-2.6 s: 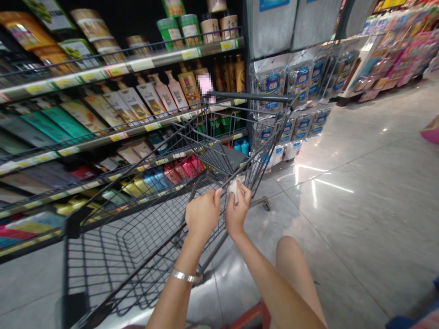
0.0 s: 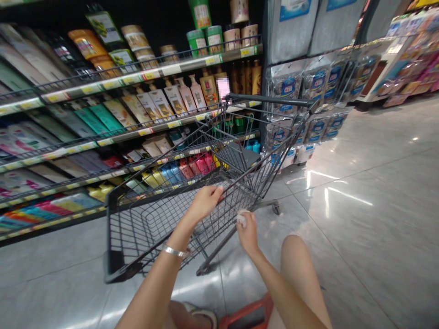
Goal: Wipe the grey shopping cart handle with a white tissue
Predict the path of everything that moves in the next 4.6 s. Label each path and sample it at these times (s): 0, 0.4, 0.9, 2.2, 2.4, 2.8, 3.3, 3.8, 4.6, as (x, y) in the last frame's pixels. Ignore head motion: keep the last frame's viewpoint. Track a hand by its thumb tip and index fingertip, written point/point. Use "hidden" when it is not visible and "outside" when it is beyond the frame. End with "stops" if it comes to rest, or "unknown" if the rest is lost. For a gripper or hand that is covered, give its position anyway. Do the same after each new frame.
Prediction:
white tissue: (242, 218) (227, 209) (231, 224) (227, 223) (227, 231) (228, 235) (224, 224) (234, 209) (225, 225)
left hand: (223, 187)/(221, 200) (207, 196)/(207, 215) (207, 197)/(210, 214) (207, 199)/(210, 216) (207, 199)/(210, 216) (207, 201)/(210, 216) (206, 201)/(210, 215) (207, 201)/(211, 217) (213, 201)/(213, 218)
right hand: (240, 222)/(237, 215) (226, 212)/(227, 203) (228, 226)/(231, 222) (222, 222)/(226, 216) (222, 232)/(226, 226) (227, 225)/(225, 227) (220, 216)/(225, 215) (230, 212)/(236, 206) (225, 229)/(222, 218)

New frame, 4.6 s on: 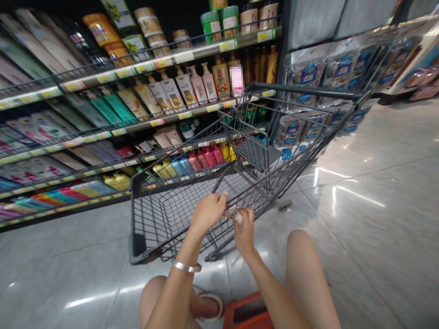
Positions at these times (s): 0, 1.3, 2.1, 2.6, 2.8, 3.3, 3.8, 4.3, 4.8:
white tissue: (237, 217) (275, 199) (267, 205) (259, 215) (262, 207) (286, 194) (277, 202) (276, 204) (273, 209)
left hand: (227, 193)/(226, 210) (252, 196)/(242, 205) (248, 198)/(241, 203) (245, 200)/(241, 203) (245, 200)/(241, 203) (246, 203)/(241, 206) (247, 206)/(242, 208) stops
right hand: (237, 220)/(234, 210) (265, 198)/(268, 197) (262, 208)/(265, 205) (253, 213)/(255, 214) (256, 208)/(258, 209) (279, 193)/(282, 192) (271, 203)/(275, 198) (270, 205)/(276, 203) (268, 210)/(271, 208)

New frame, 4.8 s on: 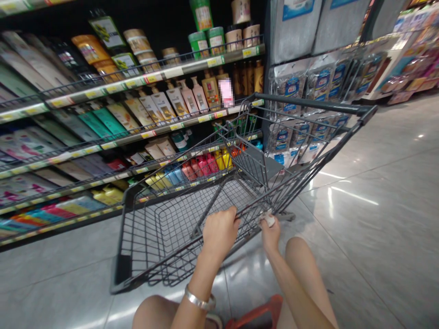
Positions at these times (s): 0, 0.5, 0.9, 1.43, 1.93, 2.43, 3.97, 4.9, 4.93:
grey wire shopping cart: (231, 194) (229, 194) (223, 196) (224, 193) (224, 191) (221, 194) (198, 201) (202, 201) (202, 201)
white tissue: (268, 218) (272, 211) (286, 194) (271, 210) (271, 214) hidden (253, 208) (248, 228) (248, 226)
left hand: (237, 220)/(233, 220) (238, 219)/(234, 220) (260, 205)/(255, 205) (267, 195)/(260, 200) (267, 194)/(259, 200) (261, 198)/(254, 203) (227, 210)/(219, 216) (231, 208)/(223, 214) (231, 208)/(222, 214)
right hand: (263, 219)/(266, 217) (267, 213)/(268, 212) (279, 195)/(281, 192) (268, 211)/(271, 207) (267, 215)/(269, 212) unknown

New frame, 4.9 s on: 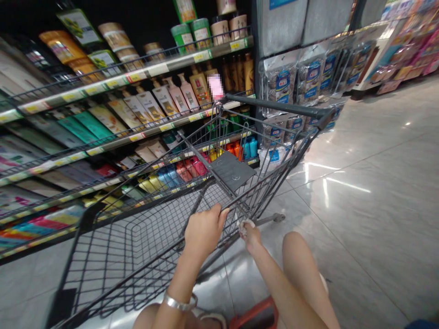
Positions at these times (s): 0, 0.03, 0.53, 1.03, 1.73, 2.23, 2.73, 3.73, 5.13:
grey wire shopping cart: (195, 206) (195, 206) (193, 207) (194, 202) (195, 196) (197, 197) (195, 200) (187, 204) (189, 204)
white tissue: (246, 228) (246, 226) (265, 204) (271, 192) (250, 214) (246, 226) (255, 214) (280, 178) (250, 215)
left hand: (226, 210)/(218, 217) (226, 210)/(218, 217) (226, 210)/(221, 206) (255, 189)/(249, 190) (250, 188)/(240, 197) (250, 190)/(241, 197) (250, 190)/(241, 196) (248, 192)/(239, 198) (242, 196)/(233, 204)
right hand: (243, 222)/(243, 223) (243, 221)/(244, 222) (260, 202)/(260, 203) (265, 191)/(267, 188) (248, 219)/(250, 213) (243, 228)/(246, 224) unknown

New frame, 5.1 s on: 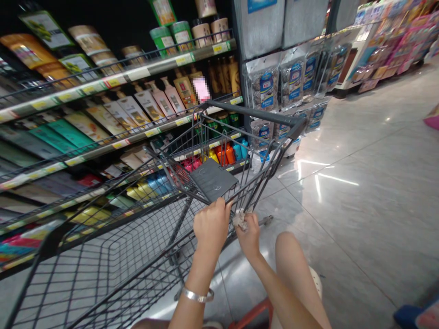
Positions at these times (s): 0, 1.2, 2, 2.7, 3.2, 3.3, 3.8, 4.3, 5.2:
grey wire shopping cart: (172, 215) (165, 219) (155, 235) (151, 239) (151, 236) (153, 233) (157, 226) (155, 228) (148, 243)
white tissue: (239, 220) (247, 218) (239, 232) (251, 215) (257, 206) (258, 207) (244, 227) (236, 236) (256, 211)
left hand: (228, 203)/(221, 211) (222, 209)/(215, 217) (210, 224)/(204, 230) (207, 227)/(200, 235) stops
right hand: (239, 223)/(239, 223) (245, 218)/(247, 218) (238, 232)/(240, 234) (248, 216)/(251, 214) (250, 206)/(259, 200) (254, 208)/(259, 203) (245, 227)/(245, 222) (238, 233)/(238, 234) (252, 212)/(252, 206)

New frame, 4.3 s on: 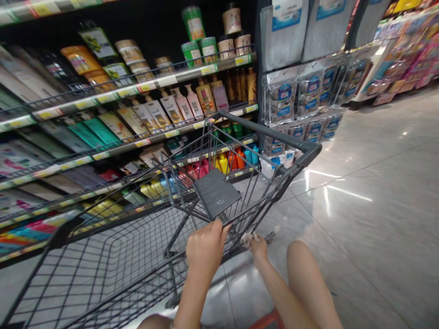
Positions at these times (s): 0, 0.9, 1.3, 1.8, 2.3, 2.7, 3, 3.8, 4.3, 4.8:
grey wire shopping cart: (180, 221) (173, 234) (174, 231) (180, 225) (178, 227) (174, 231) (173, 233) (176, 230) (178, 229) (175, 233)
white tissue: (248, 239) (273, 214) (258, 228) (245, 243) (246, 244) (250, 237) (255, 234) (268, 215) (248, 232) (258, 224)
right hand: (251, 236)/(250, 238) (269, 215)/(269, 209) (259, 228)/(259, 222) (248, 243)/(246, 240) (247, 243)/(246, 243) (250, 234)/(252, 232) (253, 231)/(256, 228) (268, 216)/(273, 211) (249, 233)/(249, 234) (257, 225)/(260, 223)

